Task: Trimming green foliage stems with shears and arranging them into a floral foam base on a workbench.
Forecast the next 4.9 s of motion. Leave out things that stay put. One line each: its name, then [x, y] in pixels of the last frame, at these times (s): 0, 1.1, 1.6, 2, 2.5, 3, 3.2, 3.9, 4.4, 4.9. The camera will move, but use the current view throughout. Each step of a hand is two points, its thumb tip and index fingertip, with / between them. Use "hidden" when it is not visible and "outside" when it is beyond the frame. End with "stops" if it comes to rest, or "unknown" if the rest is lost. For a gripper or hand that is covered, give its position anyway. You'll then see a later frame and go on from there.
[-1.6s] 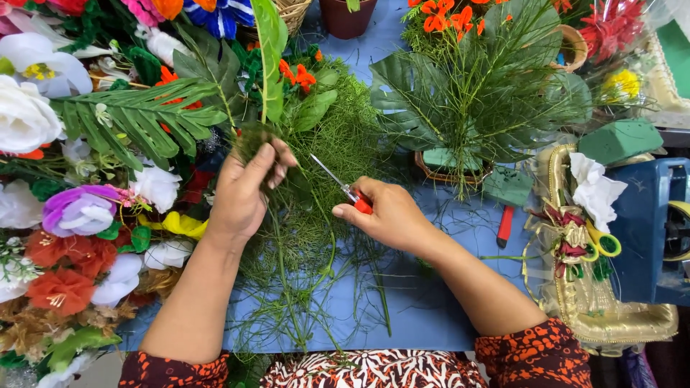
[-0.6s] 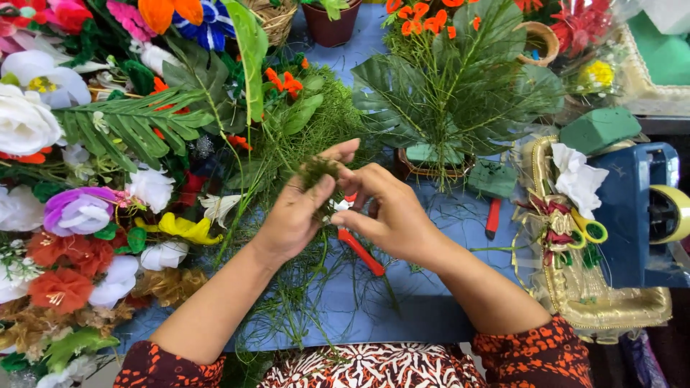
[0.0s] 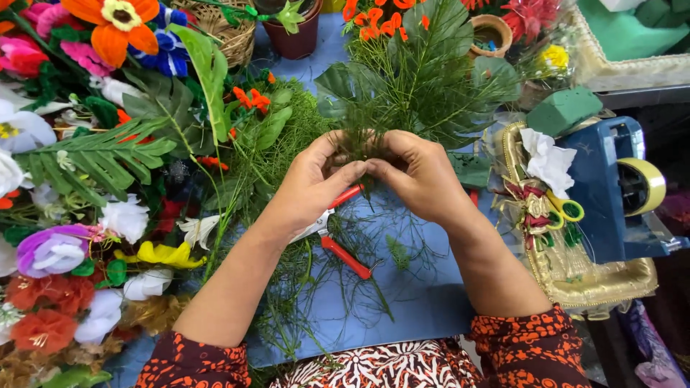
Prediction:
bunch of wispy green foliage stems: [357, 148] [352, 146] [343, 148] [329, 144] [341, 140] [342, 149] [343, 150] [331, 147] [292, 127] [298, 130]
thin green foliage sprig: hidden hidden hidden hidden hidden hidden hidden [395, 159] [429, 114] [402, 126]
left hand: [368, 168]/[369, 139] [358, 160]/[356, 144] [362, 158]/[359, 144] [345, 144]/[343, 138] [350, 153]/[346, 135] [359, 170]/[352, 140] [360, 167]/[355, 143] [347, 171]/[348, 161] [320, 139]/[317, 133] [324, 139]/[324, 134]
right hand: [368, 161]/[376, 161] [377, 159]/[372, 141] [358, 181]/[357, 138] [352, 177]/[364, 155] [366, 165]/[365, 146] [374, 155]/[367, 133] [371, 157]/[365, 135] [387, 163]/[379, 157] [426, 113]/[425, 106] [396, 130]/[397, 126]

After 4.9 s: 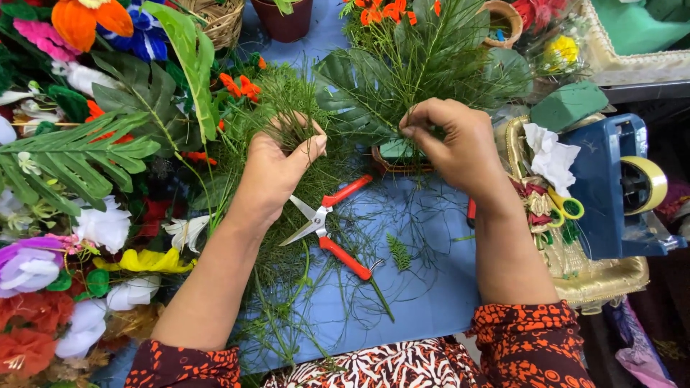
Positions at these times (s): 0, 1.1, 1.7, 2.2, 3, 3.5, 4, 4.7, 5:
bunch of wispy green foliage stems: [295, 127] [309, 136] [310, 137] [312, 138] [312, 140] [315, 145] [316, 149] [312, 142] [293, 135]
thin green foliage sprig: [410, 125] [389, 139] [389, 139] [390, 141] [392, 142] hidden hidden hidden hidden
left hand: [325, 137]/[325, 132] [338, 152]/[338, 147] [339, 152]/[339, 146] [341, 154]/[341, 146] [343, 156]/[341, 147] [349, 156]/[349, 149] [352, 162]/[353, 150] [341, 150]/[344, 148] [329, 140]/[332, 134]
right hand: [402, 129]/[404, 125] [392, 134]/[396, 143] [391, 136]/[398, 143] [390, 139]/[396, 143] [394, 144]/[400, 144] [387, 148]/[383, 140] [367, 170]/[360, 167] [351, 197]/[349, 191] [350, 200]/[346, 188]

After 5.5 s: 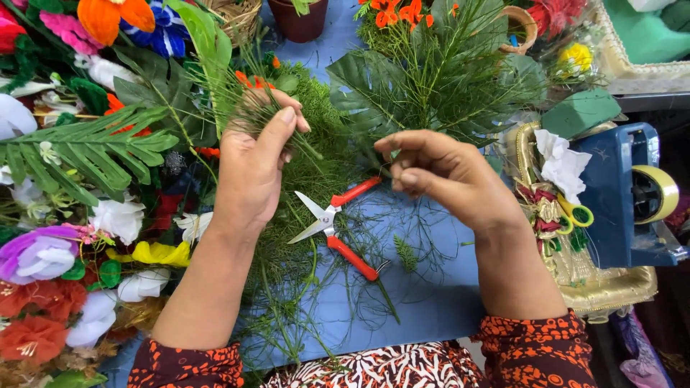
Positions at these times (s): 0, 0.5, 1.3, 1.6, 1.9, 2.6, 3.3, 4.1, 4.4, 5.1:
bunch of wispy green foliage stems: [262, 113] [341, 161] [340, 153] [344, 157] [343, 157] [341, 159] [317, 153] [320, 152] stops
thin green foliage sprig: hidden hidden [394, 150] [398, 145] [398, 148] [447, 171] [494, 155] [465, 165] [460, 165] [457, 161]
left hand: [291, 113]/[297, 107] [375, 170]/[377, 164] [373, 164]/[371, 168] [377, 169]/[373, 173] [376, 174]/[372, 176] [375, 175]/[372, 170] [357, 155]/[356, 155] stops
right hand: [401, 174]/[386, 146] [396, 154]/[390, 142] [373, 174]/[380, 141] [375, 173]/[390, 143] [378, 167]/[388, 151] [391, 167]/[389, 164] [469, 131]/[470, 136] [449, 142]/[454, 145] [445, 145]/[450, 144] [437, 145]/[444, 135]

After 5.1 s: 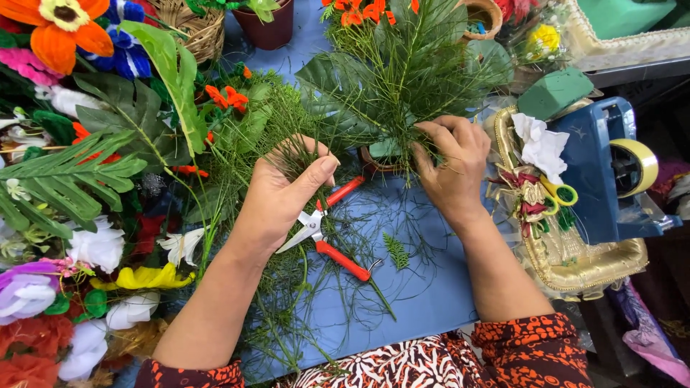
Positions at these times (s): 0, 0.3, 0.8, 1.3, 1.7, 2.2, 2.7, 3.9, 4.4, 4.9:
bunch of wispy green foliage stems: [295, 157] [296, 158] [298, 158] [300, 157] [299, 157] [301, 158] [300, 159] [306, 160] [311, 161] [296, 153]
thin green foliage sprig: [434, 152] [434, 149] [440, 134] [452, 145] [442, 150] [441, 146] [438, 147] [434, 146] [435, 150] hidden
left hand: [332, 158]/[334, 159] [332, 158]/[334, 160] [332, 159]/[334, 159] [334, 158]/[333, 156] [334, 158]/[333, 155] [336, 158]/[335, 157] [336, 160]/[335, 157] [342, 164]/[341, 160] [345, 164]/[344, 165] [329, 148]/[340, 152]
right hand: [414, 138]/[419, 128] [411, 139]/[417, 132] [413, 131]/[416, 132] [421, 130]/[426, 131] [418, 131]/[421, 133] [415, 134]/[421, 134] [414, 138]/[418, 128] [413, 136]/[421, 131] [414, 136]/[418, 138] [442, 151]/[459, 113]

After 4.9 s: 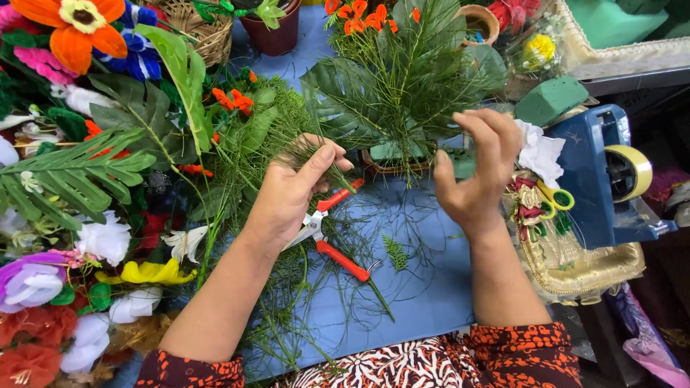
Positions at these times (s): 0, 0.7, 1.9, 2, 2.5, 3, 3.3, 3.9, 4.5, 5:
bunch of wispy green foliage stems: [300, 152] [322, 169] [354, 163] [356, 170] [501, 149] [457, 148] [424, 147] [408, 157] [404, 156] [447, 116]
left hand: [331, 148]/[342, 152] [369, 176]/[368, 165] [369, 192]/[372, 177] [371, 200]/[377, 188] [351, 181]/[359, 177] [338, 169]/[348, 162] [334, 167]/[343, 162] [359, 180]/[367, 175] [353, 186]/[375, 156] [361, 175]/[373, 164]
right hand: [440, 152]/[456, 116] [368, 200]/[363, 189] [379, 196]/[386, 156] [378, 198]/[378, 174] [484, 156]/[508, 154] [430, 143]/[435, 134] [406, 142]/[403, 137] [400, 141]/[388, 142] [401, 138]/[393, 142] [418, 130]/[419, 117]

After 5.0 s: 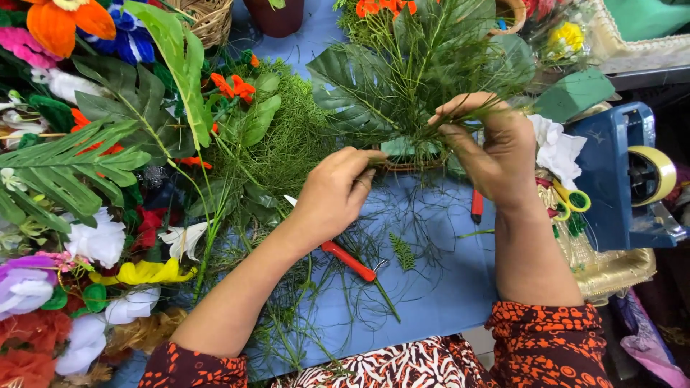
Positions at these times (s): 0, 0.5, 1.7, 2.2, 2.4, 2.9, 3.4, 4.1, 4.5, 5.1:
bunch of wispy green foliage stems: [469, 113] [363, 156] [241, 115] [244, 124] [258, 129] [253, 119] [236, 121] [244, 123] [246, 123] [252, 127]
thin green foliage sprig: hidden hidden hidden hidden hidden [327, 161] [418, 132] [402, 159] [402, 160] [397, 162]
left hand: [372, 173]/[385, 161] [369, 168]/[377, 139] [227, 107]/[233, 104] [235, 118]/[220, 122] [252, 128]/[231, 133] [260, 126]/[269, 125] [243, 127]/[244, 121] [255, 129]/[233, 140] [259, 128]/[259, 125] [267, 130]/[268, 129]
right hand: [436, 127]/[438, 114] [382, 176]/[376, 165] [337, 271]/[328, 200] [354, 210]/[356, 188] [338, 196]/[331, 173] [335, 162]/[331, 157] [428, 118]/[414, 122] [391, 143]/[394, 143] [395, 145]/[396, 144] [399, 135]/[399, 144]

